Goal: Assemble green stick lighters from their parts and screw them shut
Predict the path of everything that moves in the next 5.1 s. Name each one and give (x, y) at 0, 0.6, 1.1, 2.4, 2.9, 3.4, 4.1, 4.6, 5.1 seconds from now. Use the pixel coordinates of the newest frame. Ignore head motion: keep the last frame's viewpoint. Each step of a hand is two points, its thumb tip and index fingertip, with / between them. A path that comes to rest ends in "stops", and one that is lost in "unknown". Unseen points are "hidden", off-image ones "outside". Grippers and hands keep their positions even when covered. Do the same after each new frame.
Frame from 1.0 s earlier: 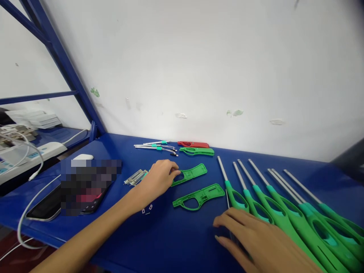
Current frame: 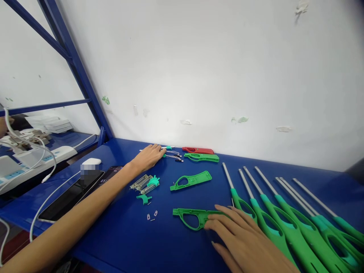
green lighter housing base half: (202, 218) (197, 237) (202, 267) (204, 270) (206, 269) outside stops
metal nozzle tube with teal collar and wires: (163, 155) (147, 196) (155, 254) (156, 264) (157, 257) (160, 256) (155, 258) stops
left hand: (164, 161)/(165, 153) (140, 204)/(156, 187) (144, 258)/(162, 243) (143, 261)/(164, 258) (145, 256)/(165, 251) (149, 256)/(169, 249) outside/(171, 253) (128, 264)/(168, 257) (130, 262)/(167, 254)
right hand: (219, 235)/(207, 227) (222, 243)/(212, 251) outside outside outside outside outside outside outside/(214, 267)

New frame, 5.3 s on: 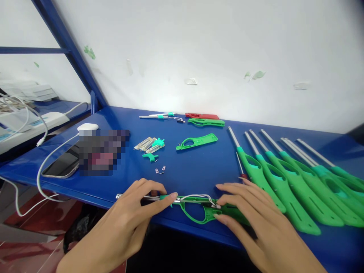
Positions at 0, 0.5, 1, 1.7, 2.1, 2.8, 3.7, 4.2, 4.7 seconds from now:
green lighter housing base half: (213, 211) (213, 209) (214, 210) (214, 210) (216, 211) (217, 213) stops
metal nozzle tube with teal collar and wires: (165, 199) (166, 199) (167, 198) (167, 198) (169, 198) (172, 203) (174, 203) stops
teal plastic trigger: (151, 157) (151, 157) (152, 158) (152, 160) (196, 207) (206, 211) (210, 213) stops
left hand: (139, 205)/(176, 197) (143, 204)/(177, 195) (145, 162)/(154, 156) (146, 162)/(151, 159) (159, 203)/(193, 197) (182, 204)/(199, 207) (192, 205)/(203, 210) (193, 206)/(205, 209) (194, 206)/(204, 206)
right hand: (220, 217)/(220, 206) (225, 214)/(221, 210) (229, 216)/(220, 209) (230, 216)/(221, 211) (230, 214)/(222, 209) (229, 218)/(222, 214) (229, 213)/(228, 220) (224, 211)/(227, 218) (217, 220)/(215, 208)

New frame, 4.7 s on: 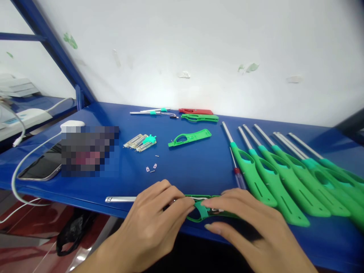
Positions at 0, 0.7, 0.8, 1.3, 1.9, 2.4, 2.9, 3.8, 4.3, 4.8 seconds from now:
teal plastic trigger: (201, 210) (202, 208) (202, 208) (204, 207) (205, 206) (205, 207) (205, 206) (203, 204) stops
left hand: (184, 205)/(195, 205) (185, 205)/(196, 203) (185, 205)/(196, 203) (182, 203)/(191, 204) (173, 204)/(192, 206) (180, 198)/(188, 201) (180, 194)/(189, 194) (180, 192)/(191, 184) (183, 196)/(195, 186) (185, 195)/(195, 197)
right hand: (208, 219)/(205, 207) (207, 212)/(201, 203) (206, 212)/(200, 201) (207, 209)/(202, 199) (207, 207)/(203, 200) (207, 210)/(204, 202) (208, 210)/(203, 201) (208, 207)/(201, 198) (205, 211)/(204, 197) (207, 206)/(203, 197)

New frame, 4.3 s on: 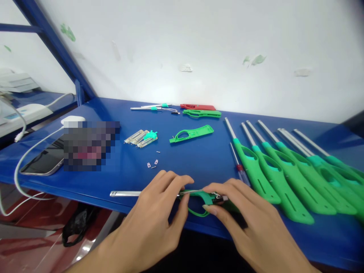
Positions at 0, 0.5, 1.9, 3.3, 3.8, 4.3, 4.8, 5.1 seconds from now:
left hand: (185, 192)/(197, 182) (186, 191)/(197, 193) (188, 202)/(203, 195) (195, 204)/(203, 195) (200, 209)/(201, 197) (201, 207)/(203, 197) (202, 210)/(205, 199) (201, 208)/(206, 199)
right hand: (207, 207)/(206, 193) (209, 202)/(204, 193) (233, 211)/(218, 207) (222, 204)/(221, 209) (221, 206)/(219, 206) (221, 205)/(222, 209) (218, 203)/(220, 212) (223, 211)/(219, 213)

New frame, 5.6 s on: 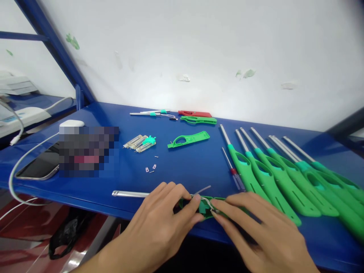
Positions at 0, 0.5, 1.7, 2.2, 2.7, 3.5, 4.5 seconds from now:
green lighter housing base half: (211, 207) (212, 209) (212, 212) (213, 214) (213, 214) (213, 212) (217, 214)
left hand: (197, 212)/(203, 200) (175, 197)/(189, 192) (185, 201)/(195, 198) (186, 198)/(199, 199) (186, 198)/(198, 201) (184, 201)/(196, 199) (170, 146)/(167, 139)
right hand: (222, 216)/(213, 206) (215, 228)/(204, 207) (211, 226)/(199, 199) (210, 221)/(198, 198) (210, 223)/(198, 199) (211, 224)/(201, 196) (235, 201)/(231, 175)

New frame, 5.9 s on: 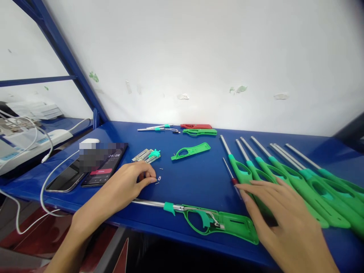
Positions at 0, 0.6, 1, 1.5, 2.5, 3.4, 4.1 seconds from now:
clear gas canister: (150, 160) (150, 160) (150, 161) (164, 171) (231, 208) (227, 212) (225, 220)
small metal valve lever: (156, 180) (157, 178) (157, 178) (159, 177) (163, 176) (203, 200) (209, 211)
left hand: (157, 176)/(154, 181) (148, 163)/(143, 162) (148, 165)/(144, 161) (162, 167)/(162, 168) (162, 175)/(161, 176) (198, 196)/(210, 199) (208, 205)/(210, 210)
right hand: (245, 198)/(238, 189) (243, 198)/(238, 190) (241, 199)/(236, 189) (245, 204)/(237, 193) (230, 211)/(224, 202) (232, 214)/(225, 210) (234, 218)/(224, 220)

